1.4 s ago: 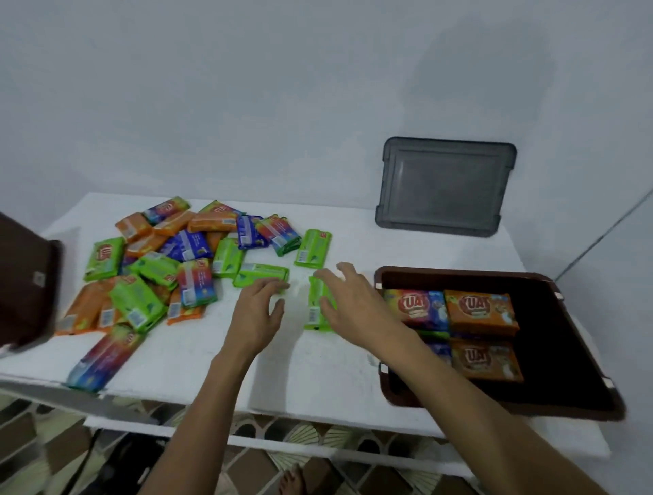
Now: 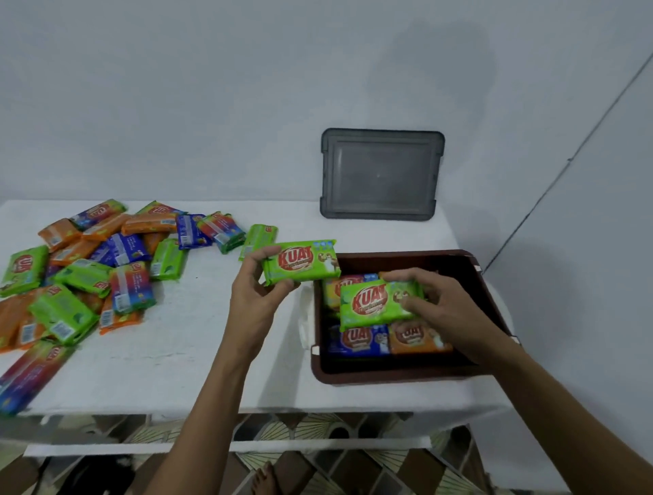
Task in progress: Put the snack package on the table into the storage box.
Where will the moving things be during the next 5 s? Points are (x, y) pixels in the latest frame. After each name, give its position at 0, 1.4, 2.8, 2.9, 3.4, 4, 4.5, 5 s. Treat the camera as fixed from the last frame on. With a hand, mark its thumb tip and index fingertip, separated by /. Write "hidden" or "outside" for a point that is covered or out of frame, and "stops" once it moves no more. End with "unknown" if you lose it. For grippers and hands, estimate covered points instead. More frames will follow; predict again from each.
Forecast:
green snack pack: (380, 302) (360, 337) (360, 337) (360, 337) (360, 337) (360, 337) hidden hidden
green snack pack: (301, 261) (438, 321) hidden hidden hidden (423, 339) stops
green snack pack: (259, 241) (259, 241) (257, 238) (257, 238) (260, 231) (374, 313) (360, 329) (359, 330)
green snack pack: (168, 259) (168, 259) (167, 247) (167, 247) (202, 274) (303, 269) (333, 289) (414, 309)
left hand: (291, 281)/(282, 253) (356, 307)/(352, 290) (184, 256)/(170, 247) (183, 253)/(169, 247) (217, 282)/(195, 245) (308, 290)/(274, 256) (335, 307)/(308, 273) (375, 321)/(362, 288)
right hand: (400, 301)/(384, 283) (454, 320)/(445, 315) (251, 262)/(238, 255) (251, 264)/(239, 255) (269, 224)/(258, 216) (398, 308)/(377, 297) (385, 327)/(372, 314) (442, 308)/(431, 296)

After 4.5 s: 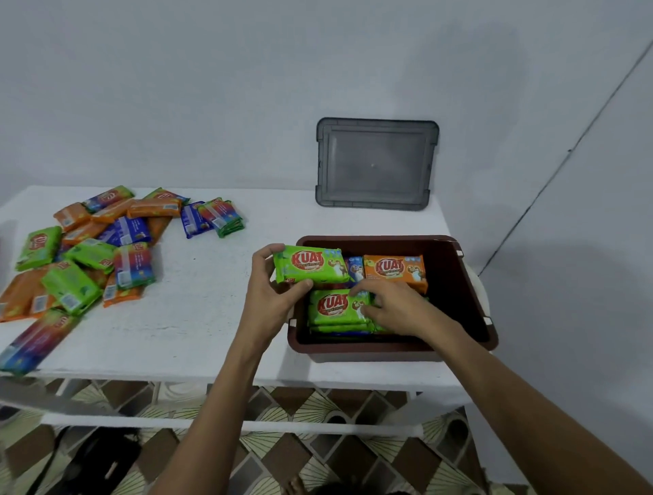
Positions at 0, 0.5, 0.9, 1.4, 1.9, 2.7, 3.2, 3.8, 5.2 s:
green snack pack: (311, 265) (389, 287) (401, 307) (406, 307) (406, 307) (406, 307) (406, 307) (406, 307) hidden
rainbow snack pack: (220, 214) (220, 214) (220, 214) (220, 214) (220, 214) (220, 211) (320, 207) (338, 303) (336, 306)
orange snack pack: (154, 207) (154, 207) (154, 207) (154, 207) (154, 207) (167, 189) (248, 203) (308, 253) (397, 303)
left hand: (311, 281)/(287, 249) (347, 295)/(339, 266) (321, 283)/(321, 268) (310, 274)/(313, 264) (184, 225)/(185, 215) (164, 189)/(169, 179) (232, 198)/(237, 188) (291, 249)/(295, 234) (326, 272)/(324, 256)
right hand: (362, 304)/(351, 292) (413, 285)/(403, 274) (420, 306)/(410, 297) (375, 259)/(376, 254) (232, 212)/(221, 197) (232, 204)/(213, 189) (329, 197)/(319, 185) (361, 304)/(346, 283) (415, 296)/(405, 278)

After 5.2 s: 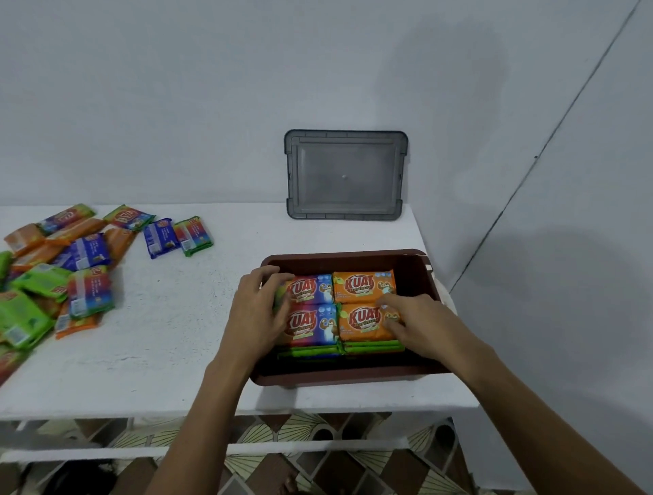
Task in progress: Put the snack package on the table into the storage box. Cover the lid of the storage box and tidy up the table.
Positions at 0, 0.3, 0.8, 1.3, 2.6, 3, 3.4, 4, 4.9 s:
gray box lid: (346, 175) (346, 175) (346, 177) (351, 171) (346, 312) (348, 312) (349, 312) (350, 243) (347, 198)
brown storage box: (350, 318) (350, 318) (350, 318) (350, 318) (350, 318) (350, 318) (350, 318) (353, 281) (349, 235)
left hand: (291, 294)/(289, 276) (296, 255)/(296, 238) (298, 164)/(281, 164) (276, 150)/(289, 154) (271, 303)/(256, 275) (267, 307)/(259, 285) (295, 313)/(259, 276) (292, 220)/(283, 210) (299, 183)/(290, 171)
right hand: (383, 314)/(374, 295) (381, 234)/(383, 211) (390, 154)/(404, 158) (424, 154)/(405, 166) (427, 310)/(425, 280) (433, 307)/(436, 291) (424, 315)/(435, 278) (410, 231)/(420, 211) (399, 180)/(409, 169)

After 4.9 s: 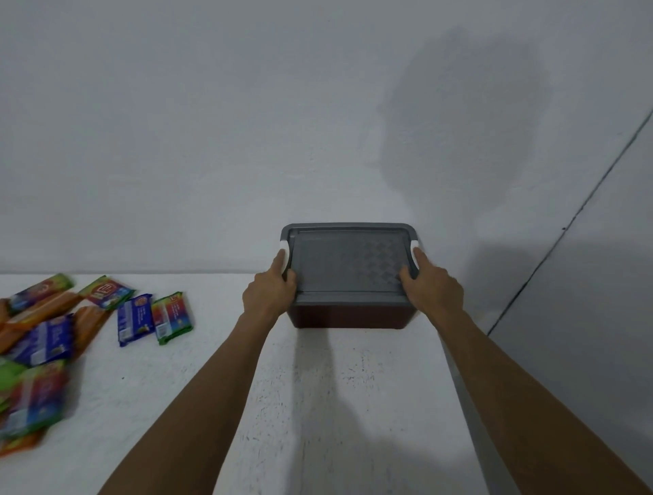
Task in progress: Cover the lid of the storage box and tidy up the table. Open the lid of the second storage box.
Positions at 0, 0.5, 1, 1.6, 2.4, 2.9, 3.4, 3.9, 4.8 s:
gray box lid: (350, 262) (379, 243) stops
brown storage box: (351, 306) (379, 286) stops
brown storage box: hidden outside outside outside outside (150, 296) (204, 387) (191, 435) (217, 476)
gray box lid: hidden hidden hidden hidden hidden (60, 260) (160, 346) (126, 449) (187, 456)
left hand: (289, 268)/(280, 251) (187, 301)/(180, 287) outside outside outside outside (28, 395)/(44, 348) (4, 436)/(33, 401) (63, 442)/(69, 393)
right hand: (406, 266)/(417, 249) (306, 283)/(324, 274) (9, 297)/(52, 277) outside outside (84, 256)/(103, 274) (191, 354)/(206, 326) (191, 405)/(208, 398) (255, 444)/(268, 397)

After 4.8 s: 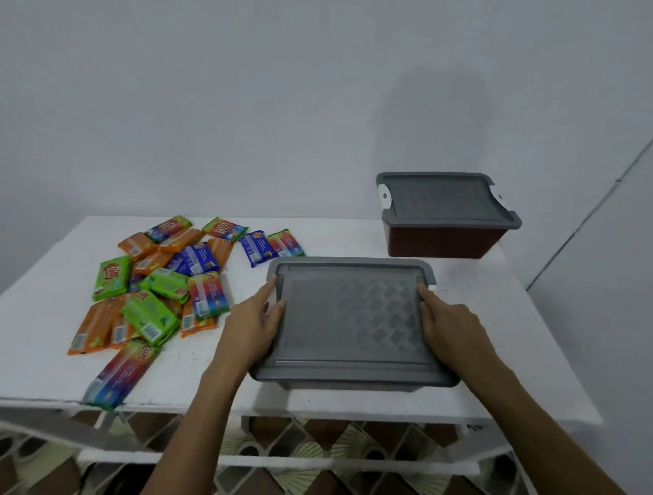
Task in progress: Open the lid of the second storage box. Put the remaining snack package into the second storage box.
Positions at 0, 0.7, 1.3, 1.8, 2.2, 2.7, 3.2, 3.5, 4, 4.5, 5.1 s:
brown storage box: (352, 352) (352, 343) (352, 343) (352, 343) (352, 343) (352, 343) (368, 328) (386, 315) (391, 312) stops
gray box lid: (352, 320) (352, 321) (361, 237) (390, 192) (395, 228) (395, 233) (399, 224) stops
rainbow snack pack: (286, 244) (286, 244) (286, 244) (286, 244) (286, 244) (286, 244) (286, 244) (286, 244) (286, 244) (279, 243) (307, 217)
blue snack pack: (201, 259) (201, 259) (201, 259) (201, 259) (201, 259) (201, 259) (201, 259) (201, 259) (201, 259) (204, 256) (241, 219)
left hand: (282, 297)/(273, 270) (273, 299)/(268, 296) (244, 237)/(253, 223) (306, 193)/(311, 169) (338, 232)/(335, 197) (314, 247)/(316, 233) (311, 280)/(298, 253) (329, 270)/(319, 244) (240, 265)/(234, 258) (218, 248)/(191, 243) (248, 225)/(235, 196)
right hand: (421, 298)/(419, 275) (441, 304)/(441, 295) (481, 247)/(458, 251) (473, 203)/(471, 177) (452, 247)/(455, 223) (451, 256)/(460, 237) (427, 290)/(431, 256) (444, 282)/(449, 250) (308, 231)/(309, 211) (276, 261)/(271, 235) (318, 207)/(309, 199)

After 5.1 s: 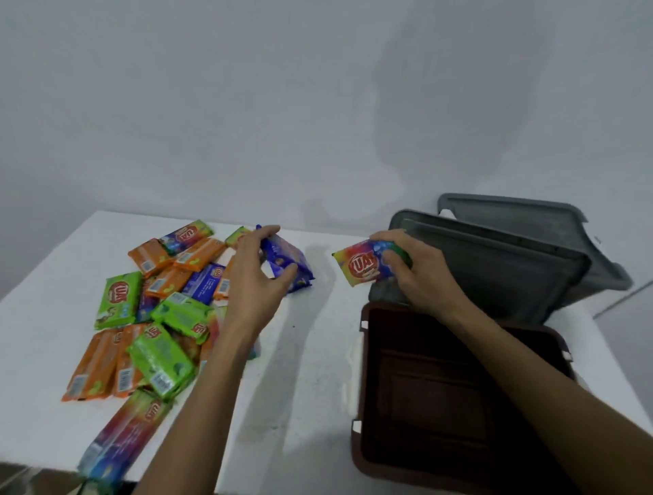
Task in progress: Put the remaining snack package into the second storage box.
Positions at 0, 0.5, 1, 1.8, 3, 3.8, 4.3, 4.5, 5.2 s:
rainbow snack pack: (369, 261) (434, 369) (408, 373) (405, 376) (405, 376) (405, 376) hidden hidden hidden
blue snack pack: (285, 257) (378, 314) (384, 321) (471, 377) (467, 379) (467, 379) (467, 379) (467, 379) hidden
rainbow snack pack: (234, 336) (234, 336) (234, 336) (234, 336) (222, 337) (434, 353) (406, 372) stops
rainbow snack pack: (124, 437) (124, 437) (124, 437) (124, 437) (145, 429) (362, 325) (385, 334) (415, 334) (469, 379)
left hand: (293, 266)/(279, 228) (369, 331)/(359, 288) (380, 337)/(363, 292) (388, 346)/(385, 317) (159, 431)/(151, 392) (350, 343)/(337, 296) (377, 344)/(363, 302) (405, 346)/(391, 301) (394, 353)/(396, 326)
right hand: (386, 251)/(374, 239) (448, 372)/(435, 348) (429, 386)/(417, 353) (489, 388)/(482, 364) (208, 372)/(205, 350) (460, 354)/(447, 340) (432, 375)/(418, 355) (460, 338)/(455, 321) (487, 391)/(484, 365)

